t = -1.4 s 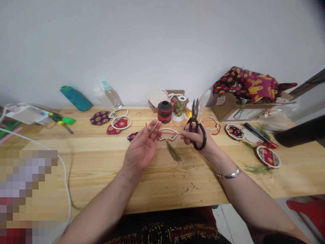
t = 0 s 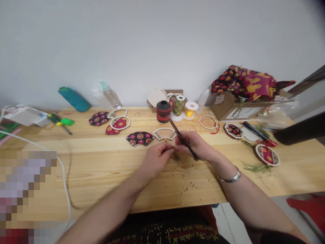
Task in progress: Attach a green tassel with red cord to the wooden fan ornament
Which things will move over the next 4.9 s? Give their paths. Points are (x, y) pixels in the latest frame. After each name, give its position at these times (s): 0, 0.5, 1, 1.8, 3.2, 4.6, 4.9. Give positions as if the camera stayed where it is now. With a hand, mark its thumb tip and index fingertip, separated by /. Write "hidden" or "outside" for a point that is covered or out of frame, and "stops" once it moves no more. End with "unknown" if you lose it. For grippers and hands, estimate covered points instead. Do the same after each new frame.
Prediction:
black-handled scissors: (182, 139) (186, 130) (185, 131) (187, 141) (180, 146) stops
short red cord: (175, 148) (173, 144) (161, 159) stops
left hand: (174, 150)/(178, 152) (175, 146)/(174, 148) (169, 138)/(167, 140) (165, 136)/(164, 137) (169, 140)/(171, 139) stops
right hand: (175, 148)/(178, 146) (174, 140)/(179, 139) (176, 143)/(180, 140) (180, 147)/(186, 146) (172, 155)/(187, 150) (174, 151)/(188, 149) (174, 150)/(188, 149)

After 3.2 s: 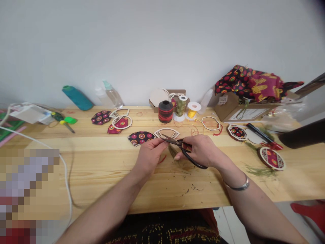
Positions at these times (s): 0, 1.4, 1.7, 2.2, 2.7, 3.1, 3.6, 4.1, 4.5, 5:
black-handled scissors: (182, 146) (183, 145) (183, 145) (184, 147) (189, 146) (183, 141) (187, 137) (192, 128) (193, 127) (191, 130)
short red cord: (162, 159) (162, 160) (162, 159) (160, 159) (161, 158) (162, 159) (163, 160) (182, 147) (179, 143) (176, 144)
left hand: (171, 141)/(173, 140) (171, 140)/(173, 138) (171, 140)/(172, 138) (167, 137)/(166, 136) (164, 135)/(166, 136) (164, 134)/(164, 136) (170, 138)/(171, 139) (180, 151)/(183, 152) (177, 148)/(179, 148) (175, 144)/(176, 145)
right hand: (174, 156)/(189, 151) (176, 151)/(190, 150) (175, 151)/(190, 150) (176, 156)/(192, 152) (178, 157)/(191, 155) (184, 145)/(186, 145) (181, 146)/(182, 145) (181, 144)/(184, 141) stops

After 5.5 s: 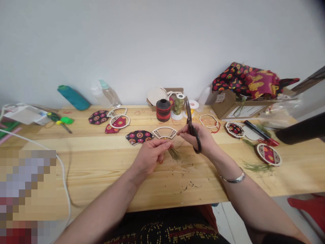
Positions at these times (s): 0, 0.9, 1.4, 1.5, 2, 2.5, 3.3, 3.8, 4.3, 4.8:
black-handled scissors: (191, 125) (191, 126) (186, 136) (185, 137) (182, 139) (181, 139) (189, 131) (187, 133) (191, 128) (191, 128)
short red cord: (174, 138) (169, 141) (169, 140) (169, 140) (168, 140) (169, 140) (174, 145) (174, 148) (174, 143) (174, 142)
left hand: (173, 142)/(174, 145) (171, 139)/(170, 141) (170, 139)/(171, 141) (170, 138)/(170, 141) (169, 137)/(171, 141) (170, 138)/(172, 141) (176, 144)/(172, 152) (178, 147)/(173, 155) (172, 140)/(177, 148) (176, 144)/(177, 148)
right hand: (180, 135)/(182, 134) (178, 139)/(183, 136) (173, 144)/(177, 144) (172, 145)/(177, 144) (170, 147)/(175, 146) (169, 147)/(175, 146) (174, 145)/(180, 140) (173, 149)/(177, 144) (174, 143)/(180, 138) (174, 141)/(179, 137)

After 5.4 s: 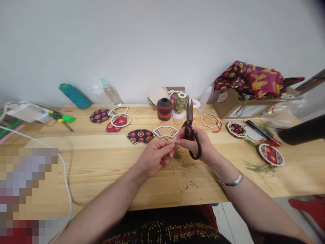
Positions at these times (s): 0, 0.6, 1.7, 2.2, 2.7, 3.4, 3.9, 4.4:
black-handled scissors: (190, 128) (213, 116) (182, 150) (177, 157) (175, 163) (170, 176) (169, 181) (186, 150)
short red cord: (176, 143) (183, 133) (170, 147) (169, 145) (168, 147) (167, 153) (167, 155) (166, 159)
left hand: (178, 144)/(178, 149) (174, 143)/(177, 142) (173, 144)/(171, 145) (172, 141)/(171, 141) (173, 140)/(172, 142) (170, 140)/(171, 140) (173, 142)/(173, 144) unknown
right hand: (174, 144)/(179, 138) (192, 124)/(198, 120) (175, 153)/(178, 153) (177, 160)/(178, 160) (179, 165)/(180, 166) (176, 178)/(178, 177) (176, 182)/(179, 181) (182, 172)/(181, 158)

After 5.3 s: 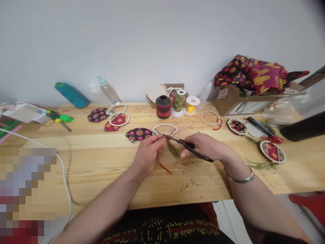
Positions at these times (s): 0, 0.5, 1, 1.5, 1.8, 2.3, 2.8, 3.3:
black-handled scissors: (187, 146) (186, 146) (186, 145) (186, 145) (187, 145) (186, 155) (216, 131) (210, 134)
left hand: (169, 138)/(169, 139) (170, 139)/(171, 138) (169, 138)/(170, 139) (169, 138)/(170, 138) (167, 136)/(167, 136) (165, 133)/(165, 137) stops
right hand: (177, 155)/(190, 153) (177, 154)/(188, 152) (177, 153)/(188, 151) (179, 150)/(186, 151) (177, 152)/(188, 152) (181, 172)/(193, 162) (212, 133)/(219, 137) (212, 138)/(215, 137)

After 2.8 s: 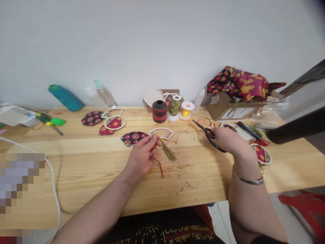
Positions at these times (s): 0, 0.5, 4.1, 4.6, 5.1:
black-handled scissors: (209, 135) (203, 138) stops
left hand: (160, 136)/(159, 139) (160, 138)/(160, 139) (166, 142)/(166, 144) (166, 142)/(166, 144) (162, 138)/(162, 141)

